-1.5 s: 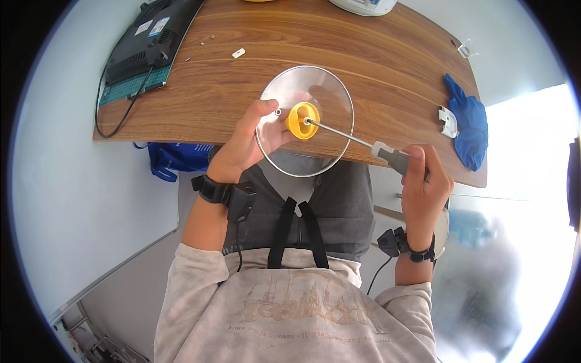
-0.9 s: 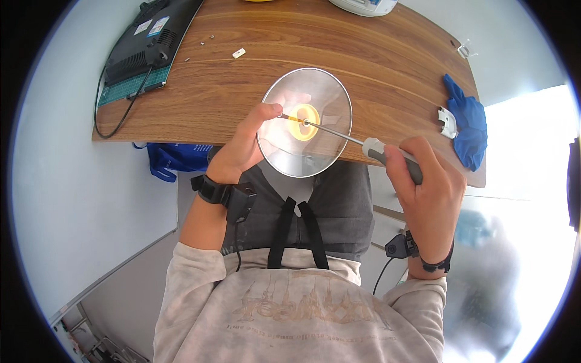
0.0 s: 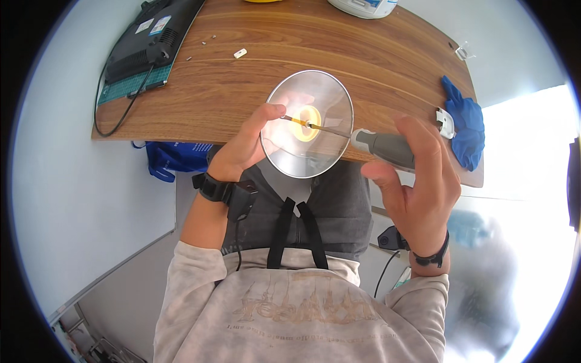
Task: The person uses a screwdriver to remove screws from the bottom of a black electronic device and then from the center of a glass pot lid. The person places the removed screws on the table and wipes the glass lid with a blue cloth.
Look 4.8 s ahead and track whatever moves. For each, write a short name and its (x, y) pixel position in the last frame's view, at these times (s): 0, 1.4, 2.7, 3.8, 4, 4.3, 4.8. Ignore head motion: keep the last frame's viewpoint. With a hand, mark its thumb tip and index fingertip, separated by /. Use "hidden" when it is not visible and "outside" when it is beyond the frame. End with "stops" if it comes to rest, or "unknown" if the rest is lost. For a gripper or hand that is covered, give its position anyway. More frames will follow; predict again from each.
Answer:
glass pot lid: (307, 124) (304, 123) (310, 85) (344, 37) stops
yellow lid knob: (306, 123) (304, 123) (309, 85) (341, 31) stops
gray-handled screwdriver: (361, 139) (378, 146) (397, 111) (396, 94) stops
small metal screw: (309, 125) (306, 123) (312, 84) hidden hidden hidden hidden
left hand: (279, 103)/(307, 99) (273, 104)/(303, 98) (268, 54)/(307, 66) (347, 25)/(339, 25) (348, 31)/(339, 24) (342, 29)/(338, 22) (342, 32)/(338, 24)
right hand: (374, 150)/(392, 129) (403, 171)/(420, 152) (402, 92)/(413, 92) (345, 41)/(345, 47) stops

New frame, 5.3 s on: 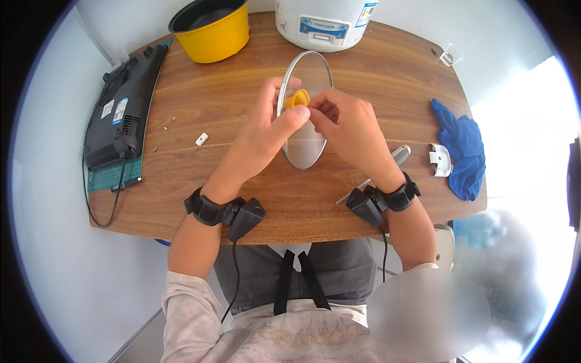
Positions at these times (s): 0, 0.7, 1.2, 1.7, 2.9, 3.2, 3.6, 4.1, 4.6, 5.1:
glass pot lid: (305, 110) (305, 112) (306, 115) (302, 119) (298, 122) (299, 126) (299, 126) (299, 126) (305, 129) (317, 91)
yellow lid knob: (298, 102) (297, 106) (295, 108) (283, 110) (258, 103) (259, 114) (246, 109) (252, 113) (247, 121) (247, 121)
left hand: (303, 107)/(298, 85) (299, 105)/(297, 86) (284, 96)/(296, 86) (283, 99)/(283, 86) (269, 107)/(259, 99) (271, 113)/(260, 107) (258, 105)/(251, 99) (263, 108)/(259, 97) (266, 108)/(263, 92) (269, 83)/(263, 73)
right hand: (309, 112)/(315, 111) (310, 113)/(314, 113) (314, 116)/(314, 110) (310, 119)/(319, 117) (312, 124)/(317, 123) (312, 126)/(317, 124) (312, 126)/(317, 124) (364, 101)/(369, 107) (346, 102)/(353, 110) (374, 71)/(372, 76)

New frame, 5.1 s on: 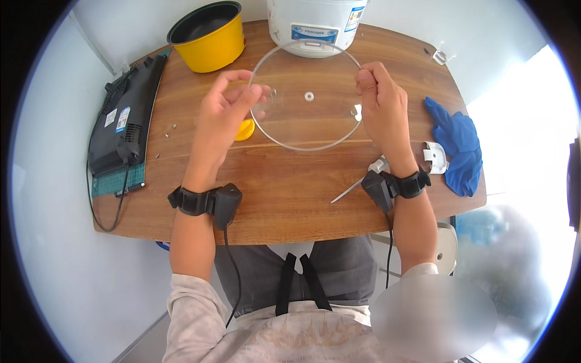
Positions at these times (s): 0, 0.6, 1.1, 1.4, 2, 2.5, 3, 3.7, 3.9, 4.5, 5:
glass pot lid: (308, 95) (301, 62) (298, 63) (293, 62) (293, 102) (299, 105) (331, 130) (429, 177) (416, 182) (417, 184) (417, 165)
blue cloth: (458, 148) (458, 148) (458, 148) (458, 148) (458, 148) (458, 148) (461, 143) (458, 181) (447, 185) (442, 170) (444, 169)
left hand: (263, 90)/(258, 80) (280, 99)/(281, 95) (286, 106)/(280, 97) (284, 104)/(278, 96) (260, 86)/(272, 84) (237, 77)/(279, 71) (266, 74)/(317, 80) (407, 132)/(417, 143) (396, 138)/(405, 150) (393, 141)/(399, 135) (376, 135)/(386, 133)
right hand: (362, 73)/(361, 78) (336, 87)/(336, 83) (327, 104)/(333, 80) (325, 105)/(323, 80) (335, 106)/(333, 98) (399, 126)/(403, 100) (443, 127)/(443, 114) (434, 171)/(436, 163) (406, 177)/(409, 168) (409, 144)/(422, 119) (446, 133)/(437, 122)

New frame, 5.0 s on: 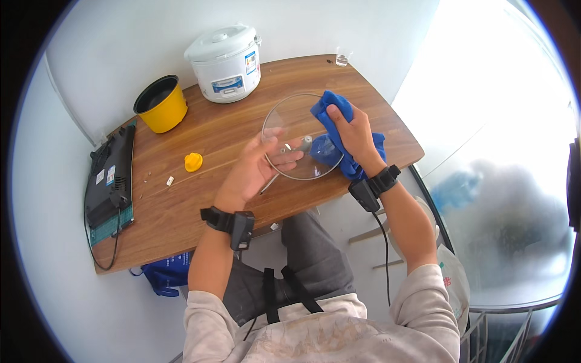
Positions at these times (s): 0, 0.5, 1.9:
glass pot lid: (305, 137) (306, 157) (291, 139)
blue cloth: (345, 136) (341, 137) (339, 150)
left hand: (264, 129)/(282, 129) (273, 121)/(284, 135) (238, 129)/(252, 128)
right hand: (324, 108)/(323, 106) (315, 111)/(317, 107) (307, 152)/(309, 148)

